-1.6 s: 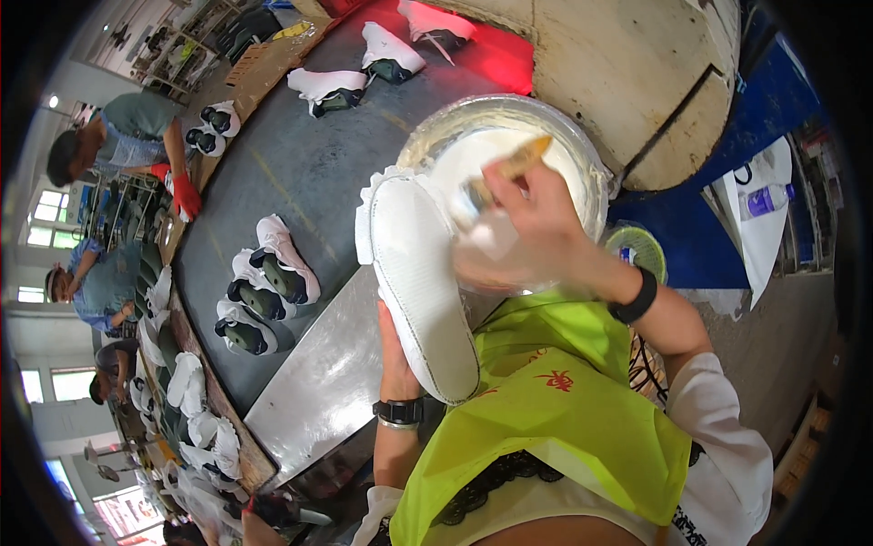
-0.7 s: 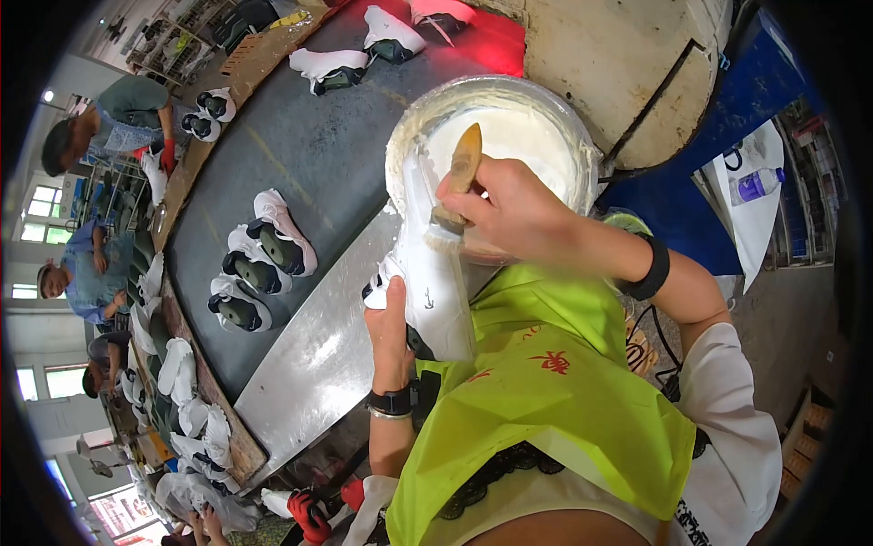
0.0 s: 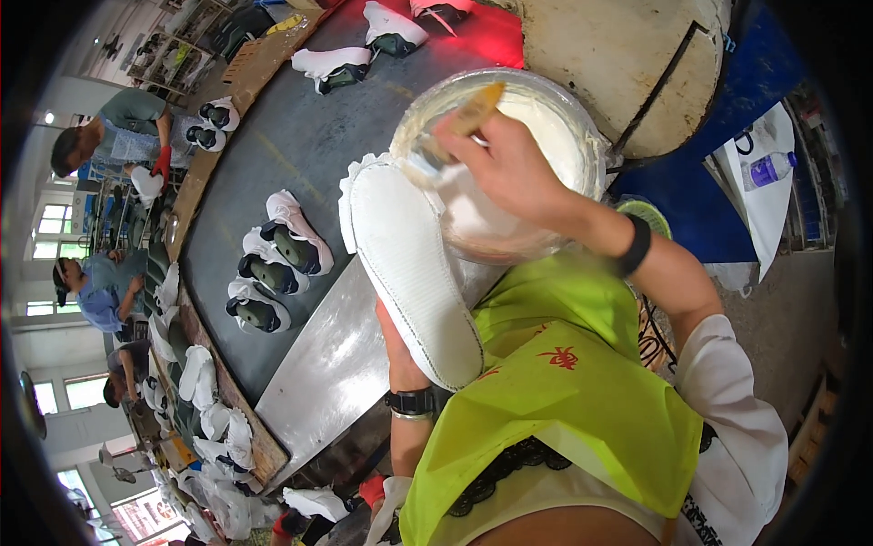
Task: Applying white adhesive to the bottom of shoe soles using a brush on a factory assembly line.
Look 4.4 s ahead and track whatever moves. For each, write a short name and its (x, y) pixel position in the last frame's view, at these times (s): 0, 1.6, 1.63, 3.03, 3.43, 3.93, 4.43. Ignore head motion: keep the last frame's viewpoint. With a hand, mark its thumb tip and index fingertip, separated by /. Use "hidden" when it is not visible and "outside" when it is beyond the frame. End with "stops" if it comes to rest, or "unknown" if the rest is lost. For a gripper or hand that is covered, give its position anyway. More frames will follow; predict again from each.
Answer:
wooden-handled glue brush: (460, 124) (564, 124) (564, 124) (598, 120) (612, 131) (522, 141) (501, 145)
white sneaker with dark heel: (409, 270) (365, 78) stops
white sneaker with dark heel: (297, 232) (297, 232) (306, 234) (464, 58) (386, 28) (301, 257) (393, 279)
left hand: (388, 285)/(413, 262) (288, 239)/(247, 248) (289, 247)/(249, 255) (471, 67)/(474, 45) (396, 25)/(395, 16) (279, 298)/(284, 269) (357, 296)/(381, 268)
right hand: (442, 144)/(437, 142) (559, 130)/(551, 122) (564, 129)/(556, 120) (599, 116)/(599, 118) (611, 133)/(604, 129) (521, 144)/(519, 142) (504, 153)/(509, 153)

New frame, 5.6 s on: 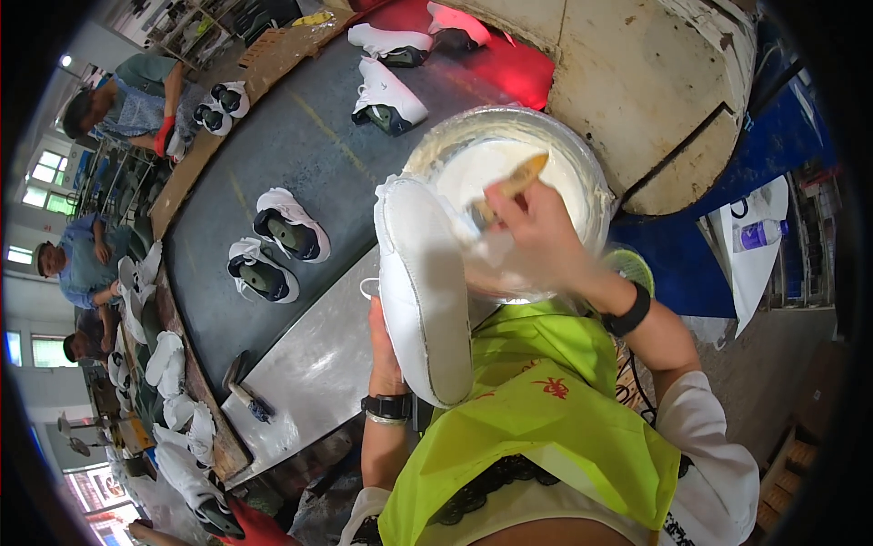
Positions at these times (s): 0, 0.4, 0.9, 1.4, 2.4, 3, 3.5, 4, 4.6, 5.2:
wooden-handled glue brush: (505, 191) (479, 181) (467, 203) (491, 228) (528, 163) (549, 144) (575, 151) (597, 152) (608, 172) (609, 174)
white sneaker with dark heel: (387, 97) (387, 97) (387, 97) (387, 97) (387, 97) (387, 97) (387, 97) (370, 50) (403, 16) (403, 16)
white sneaker with dark heel: (390, 45) (390, 45) (390, 45) (390, 45) (390, 45) (390, 45) (390, 45) (390, 45) (400, 30) (466, 39)
white sneaker with dark heel: (421, 289) (430, 284) (426, 295) (433, 296) (335, 158) (331, 116) (341, 130) stops
left hand: (371, 292)/(416, 273) (384, 290)/(410, 277) (387, 300)/(400, 287) (391, 299)/(407, 289) (302, 159)/(334, 148) (305, 112)/(323, 116) (406, 118)/(406, 71) (404, 85)/(408, 57) (450, 35)/(448, 25) (494, 82)/(484, 49)
right hand: (489, 201)/(486, 207) (466, 190)/(460, 185) (466, 218)/(460, 212) (479, 240)/(474, 230) (518, 167)/(511, 161) (552, 138)/(549, 138) (577, 150)/(573, 148) (599, 146)/(598, 150) (611, 170)/(607, 171) (609, 170)/(609, 172)

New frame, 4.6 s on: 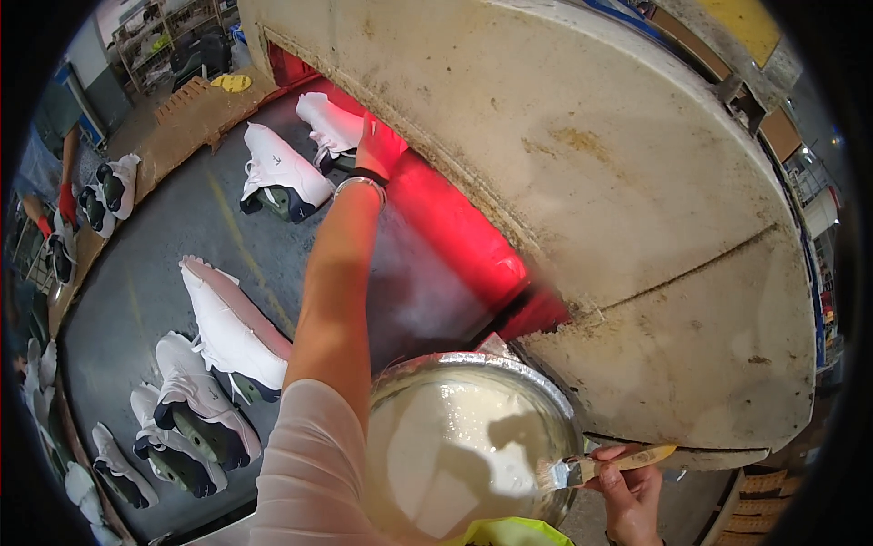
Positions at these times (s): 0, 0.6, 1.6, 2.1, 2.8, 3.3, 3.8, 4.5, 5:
wooden-handled glue brush: (604, 465) (606, 475) (618, 483) (618, 479) (598, 494) outside outside outside outside
white sneaker with dark heel: (334, 131) (433, 192) (471, 205) stops
white sneaker with dark heel: (235, 328) (235, 328) (235, 328) (268, 306) (311, 225) stops
white sneaker with dark heel: (206, 400) (206, 400) (206, 400) (206, 400) (206, 400) (228, 364) (168, 409) (176, 373) (251, 498)
white sneaker with dark heel: (175, 444) (175, 444) (175, 444) (175, 444) (175, 444) (175, 444) (130, 445) (143, 446) (143, 446)
left hand: (400, 141)/(400, 126) (452, 241)/(445, 184) (288, 197)/(234, 184) (297, 284)/(225, 281) (257, 244)/(219, 253) (287, 402)/(243, 360) (189, 438)/(142, 409) (171, 379)/(159, 394) outside/(240, 537)
right hand: (610, 468)/(601, 459) (609, 477)/(605, 465) (623, 484)/(616, 470) (626, 478)/(616, 467) (606, 494)/(596, 478) outside outside outside outside

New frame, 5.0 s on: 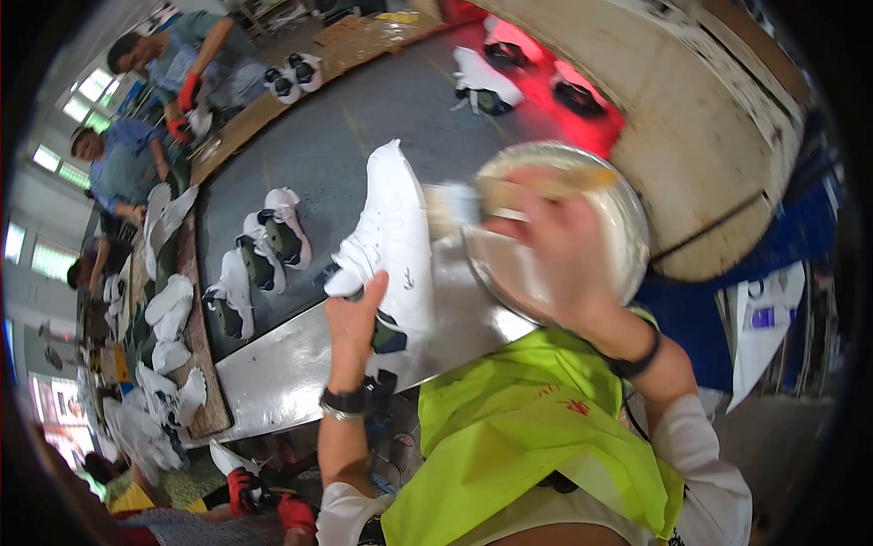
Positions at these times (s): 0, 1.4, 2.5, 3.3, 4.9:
wooden-handled glue brush: (511, 198) (550, 200) (527, 242) (513, 242) (485, 219)
white sneaker with dark heel: (387, 246) (458, 314) (462, 318) (470, 337) (409, 299)
left hand: (383, 276)/(367, 266) (412, 330)/(442, 319) (413, 330)/(444, 317) (429, 349)/(433, 323) (360, 322)/(400, 300)
right hand: (524, 184)/(507, 175) (543, 203)/(539, 197) (521, 243)/(512, 241) (500, 257)/(498, 255) (482, 231)/(477, 226)

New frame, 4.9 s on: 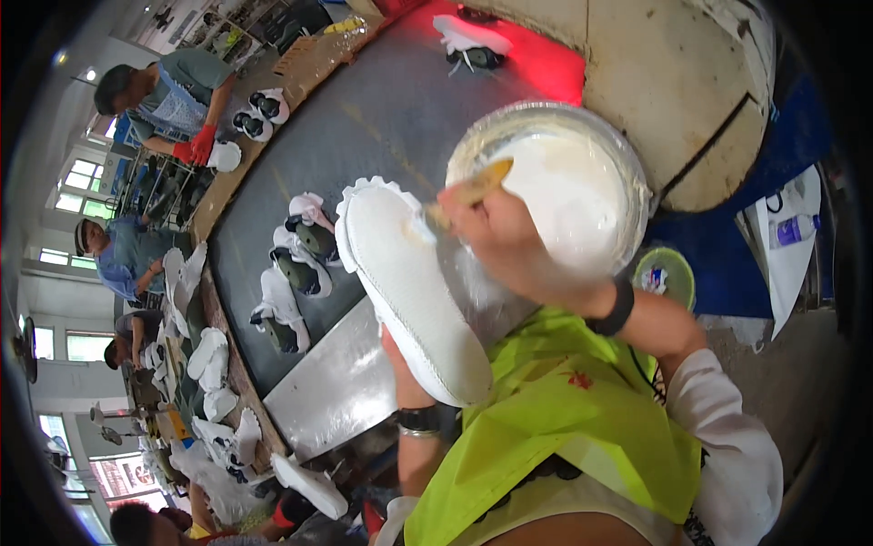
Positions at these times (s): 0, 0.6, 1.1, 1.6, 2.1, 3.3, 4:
wooden-handled glue brush: (461, 197) (577, 151) (582, 159) (568, 166) (597, 187) (550, 185) (497, 162)
white sneaker with dark heel: (412, 291) (440, 89) (464, 71) stops
white sneaker with dark heel: (314, 228) (314, 228) (314, 228) (314, 186) (376, 228) (447, 303) (480, 290)
left hand: (377, 322)/(412, 292) (422, 88)/(433, 94) (379, 156)/(356, 161) (332, 184)/(291, 198) (376, 266)/(345, 242) (406, 323)/(438, 304) (442, 293)/(472, 282)
right hand: (459, 210)/(456, 206) (575, 151)/(573, 148) (586, 153)/(580, 150) (571, 159)/(567, 157) (592, 185)/(583, 179) (546, 197)/(552, 195) (486, 169)/(481, 177)

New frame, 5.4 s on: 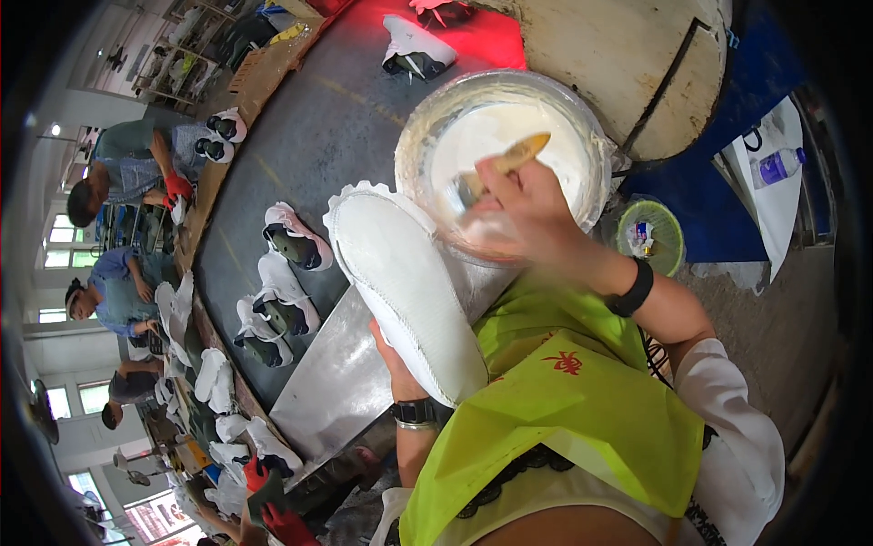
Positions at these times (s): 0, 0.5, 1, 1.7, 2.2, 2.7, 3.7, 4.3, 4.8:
wooden-handled glue brush: (496, 169) (416, 171) (412, 184) (416, 167) (451, 223) (452, 255) (529, 125) (523, 132) (547, 175)
white sneaker with dark heel: (406, 291) (427, 294) (420, 310) (426, 309) (418, 305) (395, 286) (393, 66) stops
white sneaker with dark heel: (296, 238) (296, 238) (296, 238) (296, 238) (296, 238) (296, 238) (296, 238) (301, 178) (344, 258)
left hand: (373, 312)/(403, 281) (389, 305)/(415, 285) (387, 309)/(420, 295) (395, 311)/(429, 296) (385, 305)/(420, 293) (366, 303)/(392, 280) (330, 148)/(291, 149) (315, 172)/(288, 186) (327, 293)/(342, 276)
right hand: (484, 169)/(478, 178) (416, 183)/(406, 177) (408, 203)/(402, 191) (411, 178)/(428, 172) (446, 228)/(448, 216) (450, 267)/(441, 263) (530, 123)/(527, 121) (520, 129)/(515, 127) (545, 174)/(536, 171)

